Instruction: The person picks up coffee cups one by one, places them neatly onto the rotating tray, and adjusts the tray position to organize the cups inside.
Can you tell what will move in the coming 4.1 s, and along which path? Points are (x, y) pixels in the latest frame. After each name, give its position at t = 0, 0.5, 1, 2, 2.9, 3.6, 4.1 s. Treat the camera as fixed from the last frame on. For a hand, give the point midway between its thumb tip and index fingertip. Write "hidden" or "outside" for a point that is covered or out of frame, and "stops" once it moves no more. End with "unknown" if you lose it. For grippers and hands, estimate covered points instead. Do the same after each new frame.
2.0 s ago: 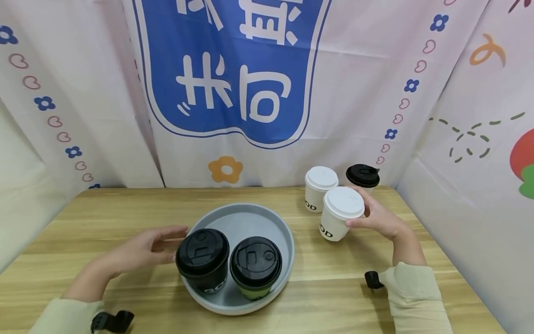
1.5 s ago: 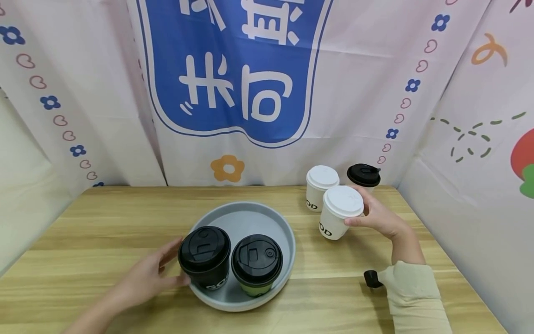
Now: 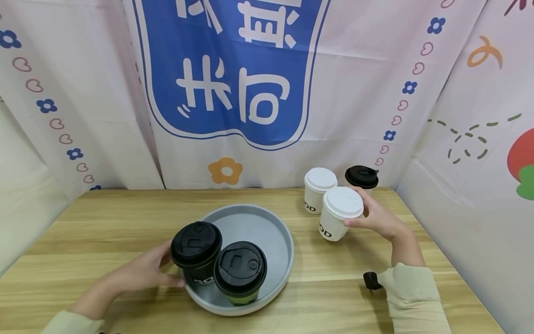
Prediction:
black cup with black lid: (198, 252) (197, 249) (197, 247) (196, 243) (196, 243) (196, 239) (197, 235)
green cup with black lid: (240, 273) (235, 274) (232, 274) (229, 273) (229, 273) (222, 273) (217, 272)
white cup with white lid: (340, 214) (341, 214) (341, 214) (341, 212) (339, 208) (326, 208) (311, 211)
right hand: (335, 204) (336, 203) (336, 204) (336, 203) (334, 201) (320, 202) (306, 206)

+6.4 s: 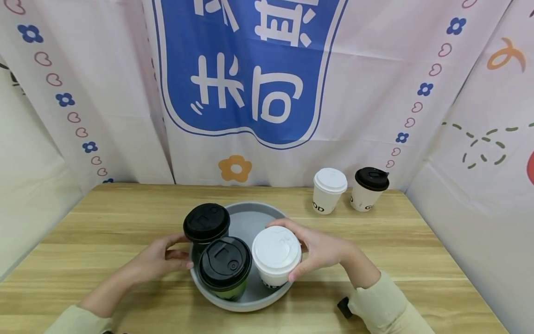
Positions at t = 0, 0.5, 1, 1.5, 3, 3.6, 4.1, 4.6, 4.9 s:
right hand: (269, 251) (271, 249) (282, 237) (321, 214) (383, 176) (373, 180) (370, 180) (365, 180) (364, 180)

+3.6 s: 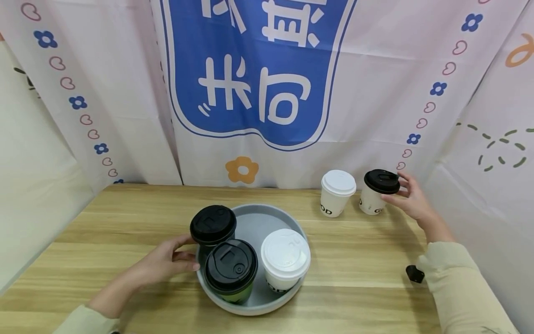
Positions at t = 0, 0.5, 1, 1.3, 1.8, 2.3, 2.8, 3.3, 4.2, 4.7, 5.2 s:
green cup with black lid: (232, 271) (232, 271) (232, 271) (232, 271) (232, 271) (232, 271) (232, 271) (232, 271) (230, 270) (226, 269) (223, 266)
white cup with black lid: (378, 192) (378, 192) (378, 191) (379, 192) (388, 192) (399, 196) (401, 202) (389, 210) (368, 218) (365, 219) (362, 222)
left hand: (196, 249) (196, 248) (196, 249) (196, 249) (196, 249) (196, 249) (196, 249) (196, 248) (196, 246) (197, 243) (198, 237)
right hand: (383, 183) (380, 182) (374, 182) (374, 182) (383, 182) (393, 185) (393, 193) (382, 201) (361, 208) (357, 210) (354, 212)

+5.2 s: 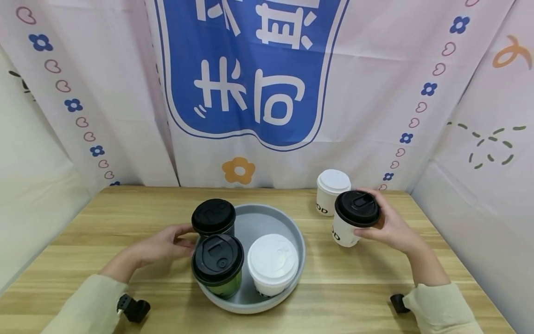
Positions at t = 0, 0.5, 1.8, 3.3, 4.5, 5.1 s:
black cup with black lid: (215, 225) (216, 224) (216, 223) (224, 215) (229, 212) (230, 212)
green cup with black lid: (219, 265) (218, 264) (218, 263) (210, 253) (208, 246) (208, 245)
white cup with white lid: (273, 264) (270, 266) (270, 265) (255, 270) (245, 271) (245, 272)
white cup with black lid: (354, 218) (351, 220) (349, 219) (350, 220) (350, 219) (339, 214)
left hand: (195, 238) (194, 236) (193, 272) (192, 256) (191, 254) (191, 252)
right hand: (349, 210) (346, 212) (345, 213) (344, 213) (344, 212) (334, 206)

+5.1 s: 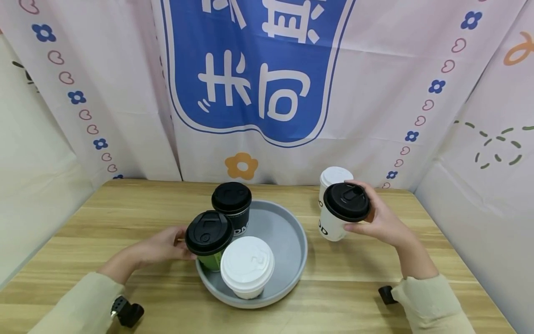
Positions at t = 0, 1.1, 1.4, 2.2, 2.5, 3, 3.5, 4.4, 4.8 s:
white cup with black lid: (343, 212) (304, 222) (299, 226) (290, 239) (290, 242) stops
right hand: (338, 204) (300, 214) (294, 219) (284, 232) (284, 236) (284, 238) (310, 222) (353, 174) (340, 177)

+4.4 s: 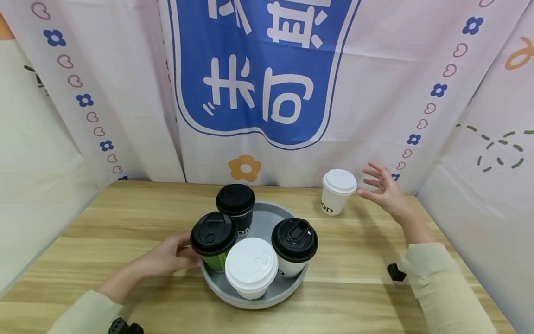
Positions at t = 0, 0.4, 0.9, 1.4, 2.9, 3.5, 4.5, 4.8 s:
white cup with white lid: (337, 192) (337, 192) (337, 191) (337, 192) (347, 198) (349, 206) (344, 209) (342, 210)
right hand: (356, 176) (342, 179) (334, 182) (332, 183) (340, 189) (343, 198) (338, 202) (336, 203)

